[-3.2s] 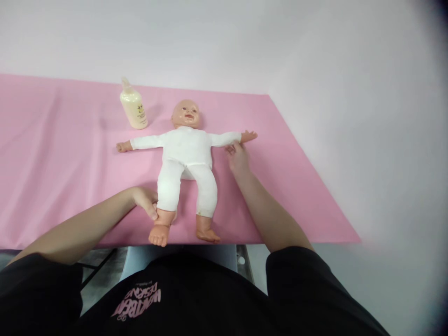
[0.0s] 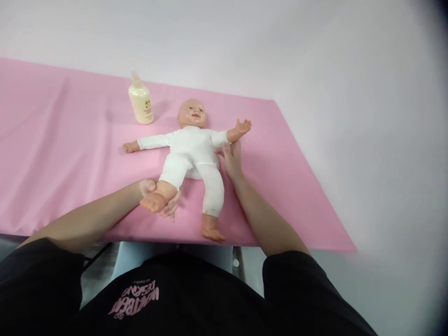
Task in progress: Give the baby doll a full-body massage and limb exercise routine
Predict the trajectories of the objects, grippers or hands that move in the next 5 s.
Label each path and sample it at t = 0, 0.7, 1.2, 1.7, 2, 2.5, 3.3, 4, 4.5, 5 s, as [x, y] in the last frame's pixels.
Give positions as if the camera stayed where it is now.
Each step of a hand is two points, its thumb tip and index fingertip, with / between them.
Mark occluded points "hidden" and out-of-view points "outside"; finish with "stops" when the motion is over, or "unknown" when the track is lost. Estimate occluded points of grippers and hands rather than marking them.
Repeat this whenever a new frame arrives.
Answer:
left hand: [154, 187]/[168, 196] [168, 182]/[181, 195] [156, 225]/[174, 221] [169, 223]/[180, 214] [163, 227]/[178, 220] [148, 206]/[164, 213] [167, 162]/[173, 179] [165, 187]/[176, 196] [159, 224]/[173, 219] [156, 209]/[168, 215]
right hand: [222, 141]/[226, 139] [207, 157]/[209, 143] [238, 138]/[238, 136] [237, 144]/[236, 143] [239, 145]/[236, 143] [236, 147]/[236, 143] [214, 155]/[219, 143] [222, 146]/[232, 137] unknown

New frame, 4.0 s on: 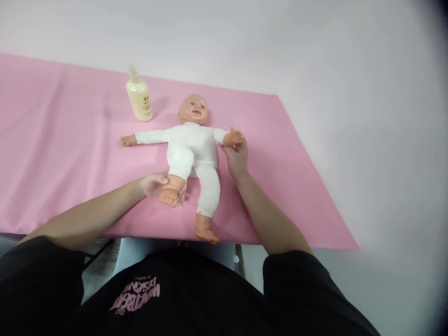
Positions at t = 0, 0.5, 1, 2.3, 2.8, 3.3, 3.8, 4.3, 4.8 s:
left hand: [164, 185]/[175, 194] [158, 222]/[172, 217] [154, 207]/[167, 214] [171, 161]/[179, 178] [156, 217]/[170, 211] [162, 216]/[178, 204] [152, 211]/[170, 211] [171, 157]/[178, 175] [175, 160]/[183, 177]

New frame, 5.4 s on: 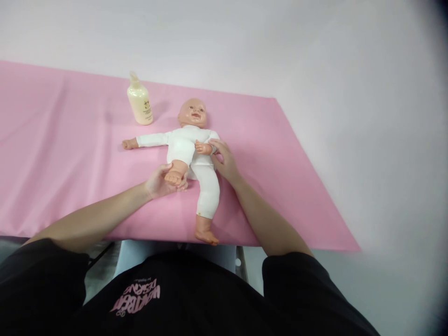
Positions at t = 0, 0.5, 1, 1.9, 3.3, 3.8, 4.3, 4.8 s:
left hand: [174, 160]/[182, 179] [165, 180]/[178, 195] [164, 219]/[177, 206] [158, 164]/[167, 188] [159, 214]/[176, 205] [165, 227]/[179, 222] [160, 167]/[169, 183] [175, 154]/[179, 172]
right hand: [211, 154]/[206, 143] [217, 147]/[221, 136] [238, 142]/[238, 143] [237, 142]/[240, 133] [245, 137]/[240, 134] [245, 142]/[237, 140] [229, 139]/[235, 131] [208, 153]/[205, 144]

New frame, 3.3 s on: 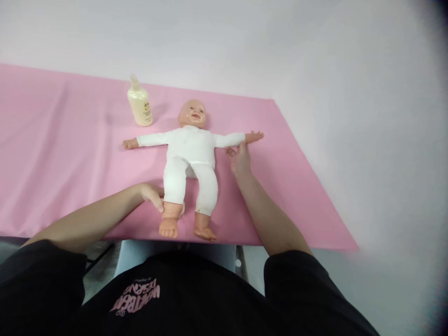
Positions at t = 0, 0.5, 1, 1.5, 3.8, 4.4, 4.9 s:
left hand: [159, 213]/[176, 205] [165, 227]/[178, 222] [160, 167]/[168, 183] [174, 155]/[179, 172] unknown
right hand: [244, 138]/[239, 135] [244, 142]/[236, 141] [228, 140]/[233, 131] [207, 154]/[204, 145] [236, 143]/[236, 142] [213, 152]/[214, 141] [210, 155]/[206, 147]

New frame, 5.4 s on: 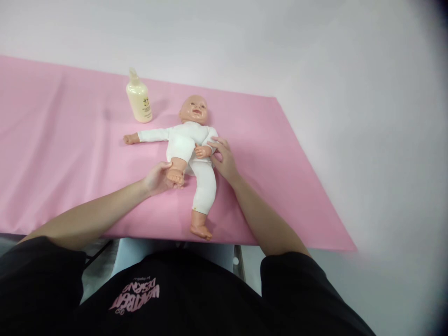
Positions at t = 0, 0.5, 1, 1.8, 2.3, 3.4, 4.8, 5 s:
left hand: [172, 163]/[181, 174] [175, 166]/[185, 175] [176, 167]/[186, 174] [179, 169]/[188, 177] [180, 171]/[190, 178] [181, 172]/[193, 181] [179, 174]/[188, 183] [162, 206]/[178, 204]
right hand: [209, 153]/[206, 144] [209, 153]/[206, 144] [209, 153]/[206, 144] [208, 153]/[205, 145] [208, 153]/[205, 145] [208, 153]/[206, 145] [208, 152]/[210, 143] [225, 142]/[228, 137]

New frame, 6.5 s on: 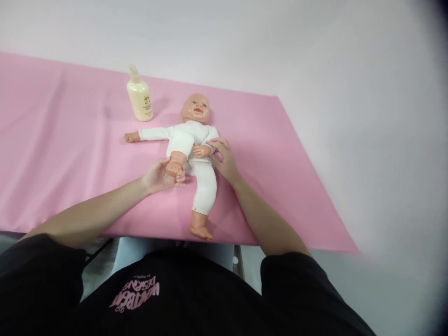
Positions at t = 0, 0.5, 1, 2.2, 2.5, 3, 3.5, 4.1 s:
left hand: [173, 155]/[181, 171] [176, 168]/[188, 178] [178, 172]/[189, 183] unknown
right hand: [209, 152]/[205, 144] [210, 152]/[206, 144] [210, 152]/[206, 145] [209, 153]/[207, 146] [208, 152]/[209, 146] [236, 139]/[238, 138] [239, 142]/[239, 141] [239, 141]/[239, 141]

